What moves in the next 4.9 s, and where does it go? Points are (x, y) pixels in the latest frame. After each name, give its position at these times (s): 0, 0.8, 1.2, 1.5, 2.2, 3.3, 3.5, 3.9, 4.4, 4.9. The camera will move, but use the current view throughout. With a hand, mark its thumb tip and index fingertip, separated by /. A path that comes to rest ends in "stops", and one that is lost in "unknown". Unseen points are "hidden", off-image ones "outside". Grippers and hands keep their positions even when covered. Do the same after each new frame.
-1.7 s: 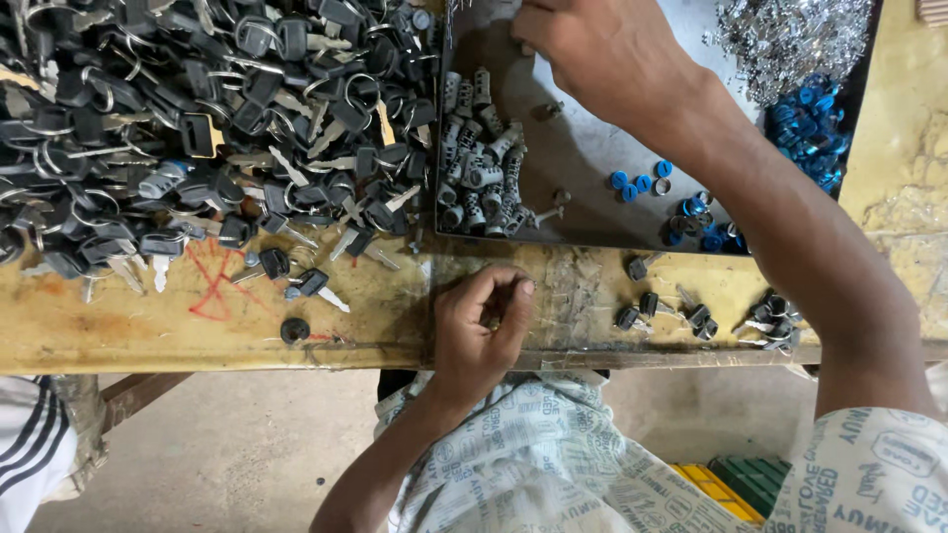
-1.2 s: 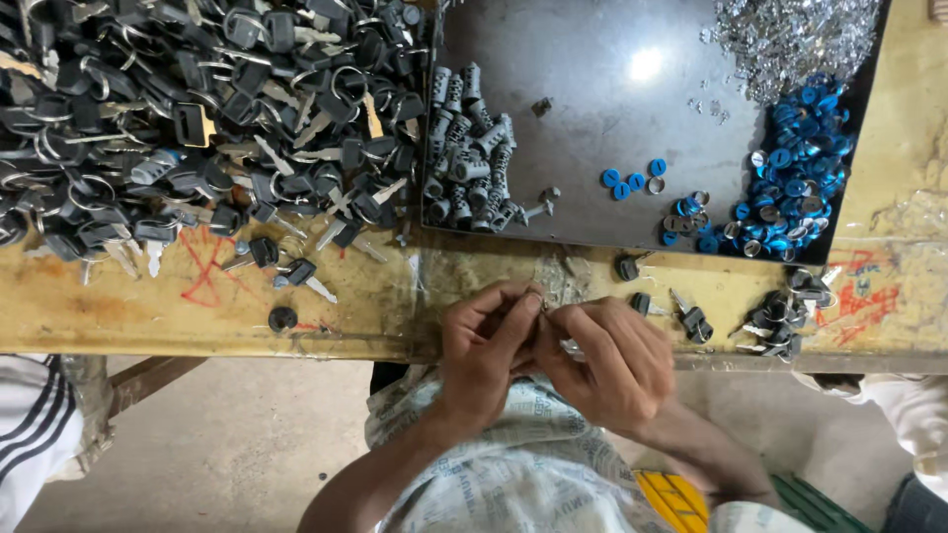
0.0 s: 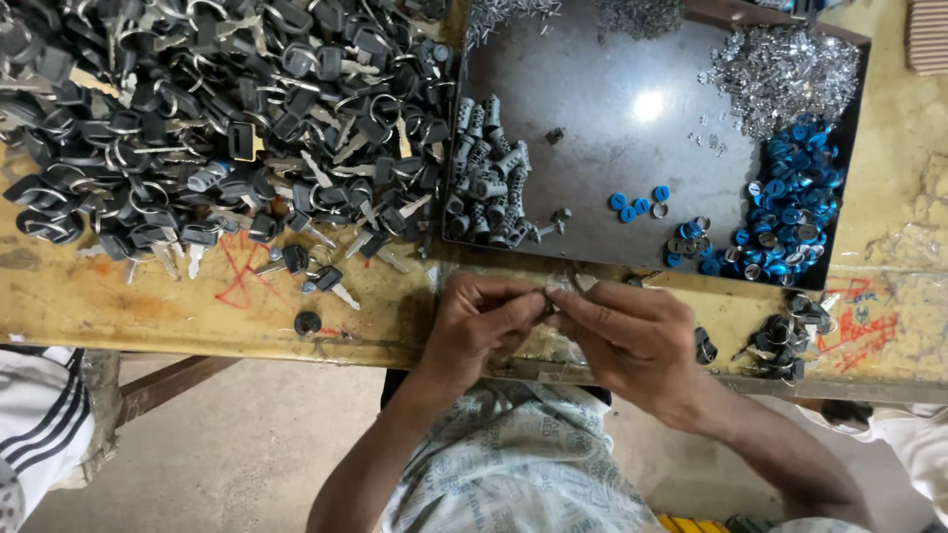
grey lock cylinder: hidden (514, 85) (606, 211) (580, 312) (565, 335) (560, 330) (558, 342) (522, 307) (531, 318) (569, 340)
blue slotted cap: (618, 201) (618, 201) (618, 201) (618, 201) (618, 201) (618, 201) (618, 201) (618, 201) (618, 201) (584, 335)
left hand: (536, 301)/(550, 303) (509, 293)/(518, 298) (509, 295)/(525, 310) (535, 309)/(552, 325) (538, 323)/(544, 329) (555, 327)/(544, 321) (569, 362)/(554, 326) (507, 300)/(517, 295) (527, 314)/(530, 307) (552, 337)/(559, 338)
right hand: (559, 316)/(554, 288) (512, 86)/(517, 66) (596, 223)/(598, 200) (591, 319)/(598, 291) (575, 330)/(560, 313) (577, 333)/(563, 309) (567, 346)/(554, 313) (636, 225)/(635, 207) (638, 198)/(632, 179) (587, 348)/(595, 338)

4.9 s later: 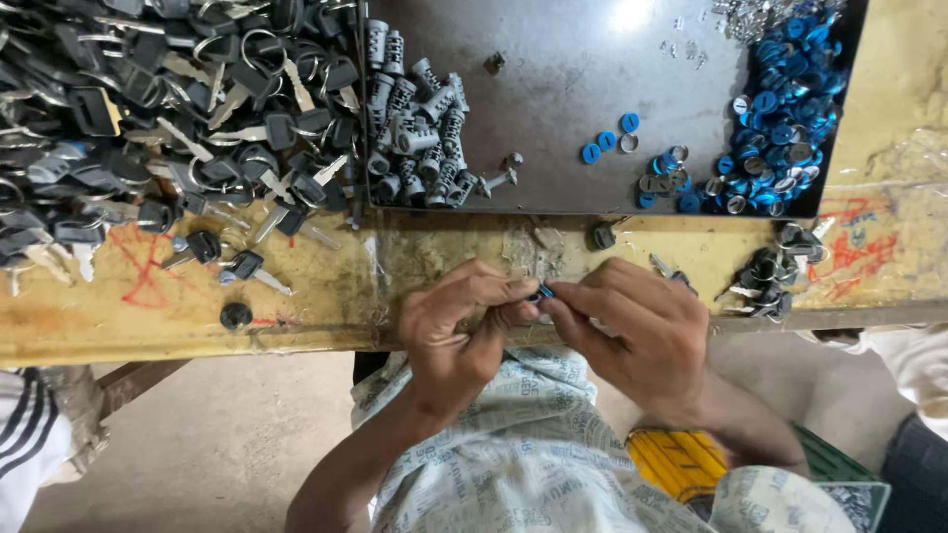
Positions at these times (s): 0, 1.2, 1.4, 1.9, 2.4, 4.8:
grey lock cylinder: (535, 295) (513, 282) (508, 287) (485, 299) (526, 302) (514, 274)
blue slotted cap: (545, 292) (516, 278) (512, 286) (491, 297) (532, 304) (532, 278)
pair of black-headed keys on a ring: hidden (605, 286) (624, 292) (553, 272) (545, 281) (547, 265)
left hand: (517, 293)/(523, 294) (519, 282)/(515, 267) (515, 294)/(514, 274) (489, 303)/(503, 288) (517, 306)/(529, 288) (493, 262)/(489, 259)
right hand: (556, 301)/(563, 290) (613, 305)/(626, 272) (599, 294)/(625, 278) (552, 289)/(557, 305) (553, 311)/(569, 313) (615, 14)/(608, 6)

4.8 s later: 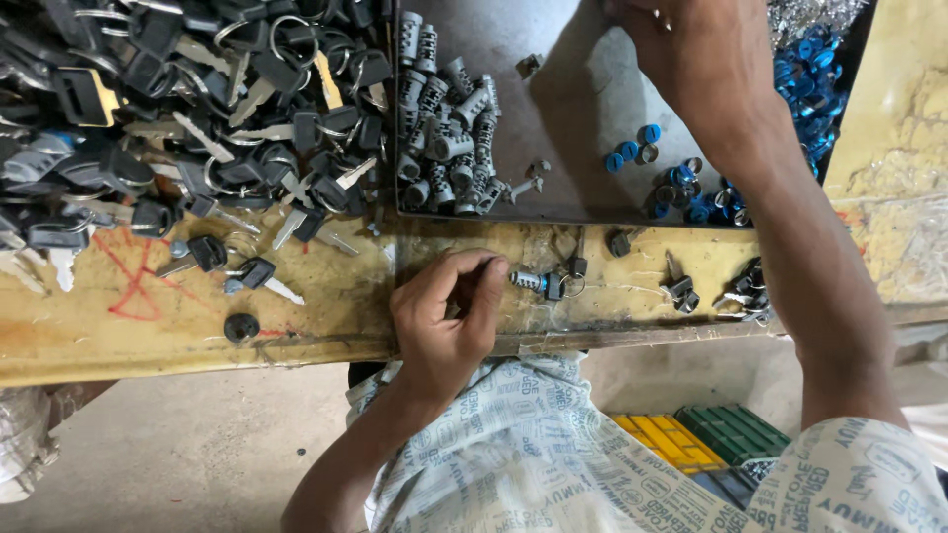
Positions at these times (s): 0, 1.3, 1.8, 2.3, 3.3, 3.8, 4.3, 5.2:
left hand: (501, 264)/(496, 261) (498, 264)/(499, 268) (542, 284)/(547, 279) (548, 270)/(547, 271) (485, 259)/(491, 255) (524, 287)/(540, 280) (524, 296)/(542, 287) (488, 261)/(494, 261)

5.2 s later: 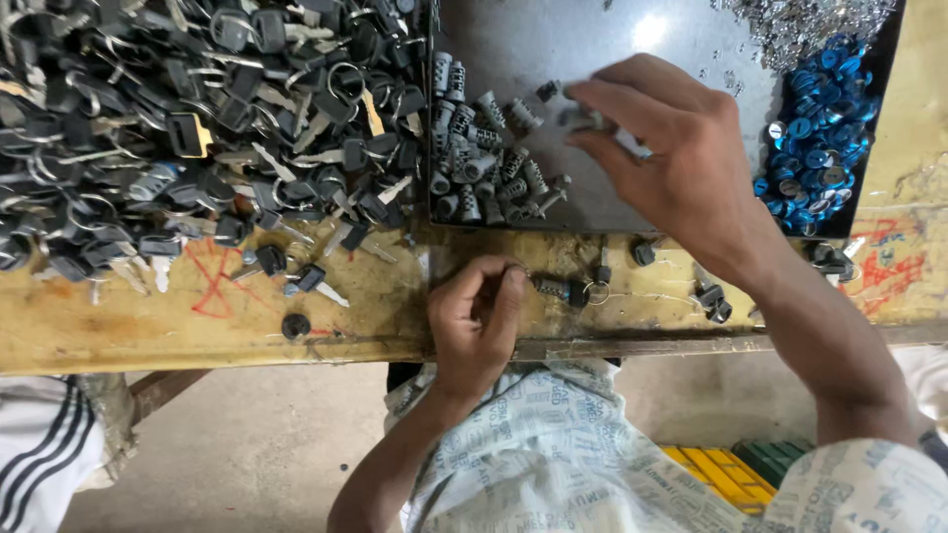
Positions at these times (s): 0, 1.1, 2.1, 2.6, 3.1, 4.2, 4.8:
grey lock cylinder: (550, 284) (550, 284) (550, 284) (550, 284) (550, 284) (550, 284) (587, 333)
pair of black-headed keys on a ring: (590, 286) (590, 286) (590, 286) (590, 286) (590, 286) (590, 286) (590, 313)
grey lock cylinder: (588, 118) (574, 293) (559, 294) (523, 279) (526, 276) (577, 361) (481, 311)
blue slotted cap: (632, 177) (632, 177) (632, 177) (632, 177) (632, 177) (604, 357) (511, 308)
left hand: (519, 274)/(525, 275) (554, 284)/(556, 295) (552, 290)/(546, 285) (520, 271)/(520, 270) (513, 276)/(520, 269) (584, 352)/(597, 351) (489, 307)/(495, 295)
right hand: (570, 139)/(556, 114) (577, 299)/(587, 271) (560, 309)/(574, 279) (634, 225)/(630, 207) (634, 181)/(639, 156) (569, 362)/(582, 350) (570, 302)/(559, 305)

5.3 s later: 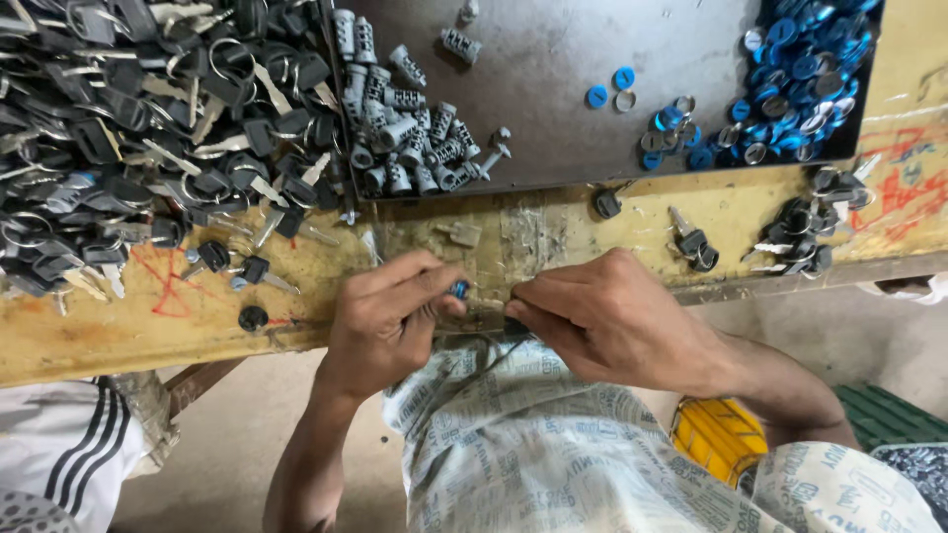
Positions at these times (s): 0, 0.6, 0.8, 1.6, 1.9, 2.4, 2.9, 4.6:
pair of black-headed keys on a ring: (508, 309) (522, 340) (502, 318) (507, 313) (519, 284) hidden hidden hidden
grey lock cylinder: (453, 290) (470, 327) (470, 304) (492, 291) (514, 270) hidden hidden hidden
blue slotted cap: (461, 289) (481, 325) (482, 302) (506, 288) hidden hidden hidden hidden
left hand: (445, 288)/(469, 266) (461, 323)/(472, 301) (460, 300)/(487, 286) (478, 295)/(498, 270) (507, 272)/(526, 260) (478, 247)/(495, 245) (478, 237)/(494, 239) (492, 246)/(502, 249)
right hand: (520, 316)/(551, 324) (534, 328)/(538, 333) (529, 331)/(535, 318) (534, 311)/(546, 315) (529, 272)/(545, 274) unknown

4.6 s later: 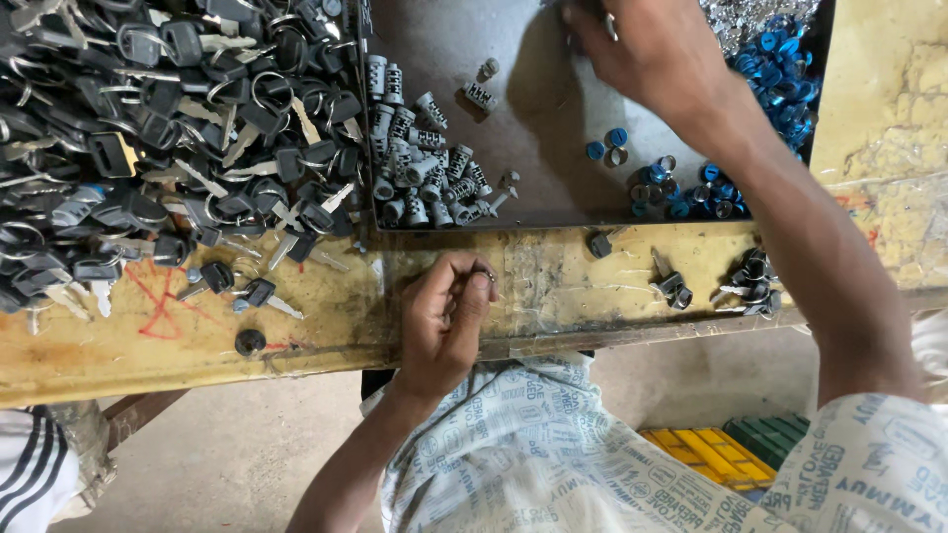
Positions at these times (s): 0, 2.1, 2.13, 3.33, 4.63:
left hand: (484, 279)/(492, 282) (498, 276)/(502, 279) (496, 277)/(501, 279) (528, 302)/(544, 297) (472, 278)/(484, 277)
right hand: (578, 33)/(577, 33) outside outside (559, 298)/(576, 306) (502, 119)/(509, 104)

